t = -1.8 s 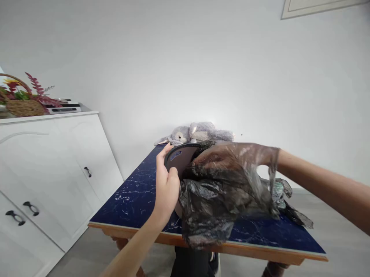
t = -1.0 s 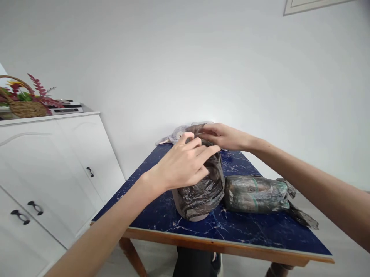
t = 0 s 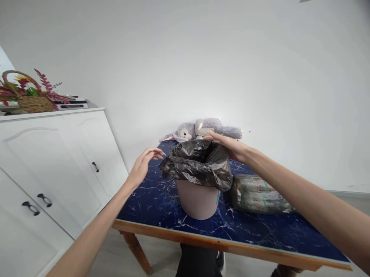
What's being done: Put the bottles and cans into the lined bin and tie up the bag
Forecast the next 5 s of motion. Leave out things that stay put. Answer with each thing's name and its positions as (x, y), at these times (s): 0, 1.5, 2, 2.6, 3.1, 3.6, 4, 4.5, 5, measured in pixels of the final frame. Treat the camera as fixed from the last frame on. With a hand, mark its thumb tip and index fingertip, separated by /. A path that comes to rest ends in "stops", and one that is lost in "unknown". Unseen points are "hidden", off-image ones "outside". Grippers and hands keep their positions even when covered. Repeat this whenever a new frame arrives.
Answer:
small grey-brown plastic bin: (198, 187) hidden (244, 156) stops
black plastic bin liner: (198, 162) hidden (247, 144) stops
left hand: (155, 154)/(163, 155) (174, 198)/(166, 209) (176, 200)/(169, 209) (175, 198)/(167, 208) (173, 196)/(165, 207) stops

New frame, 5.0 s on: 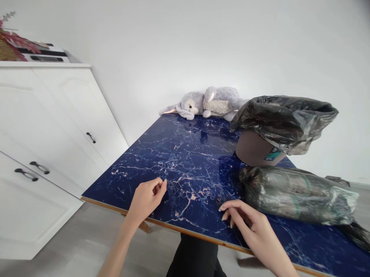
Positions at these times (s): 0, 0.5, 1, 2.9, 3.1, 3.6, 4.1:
translucent black bag of bottles: (298, 195) (298, 195) (298, 195) hidden (233, 176) (221, 173) (217, 165)
left hand: (168, 183)/(157, 195) (167, 182)/(157, 195) (167, 183)/(157, 195) (168, 183)/(158, 196) (168, 183)/(158, 196) (172, 184)/(162, 197) (228, 195)/(229, 193)

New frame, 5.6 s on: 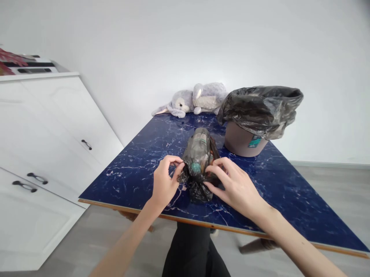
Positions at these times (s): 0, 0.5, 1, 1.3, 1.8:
translucent black bag of bottles: (200, 158) (200, 156) (196, 158) (194, 159) (193, 162)
left hand: (181, 163)/(181, 163) (173, 158)/(174, 157) (183, 189)/(183, 187) (179, 175)/(175, 172) (172, 184)/(170, 176)
right hand: (209, 179)/(207, 173) (219, 169)/(218, 171) (205, 168)/(206, 172) (201, 175)/(203, 180) (201, 173)/(202, 178)

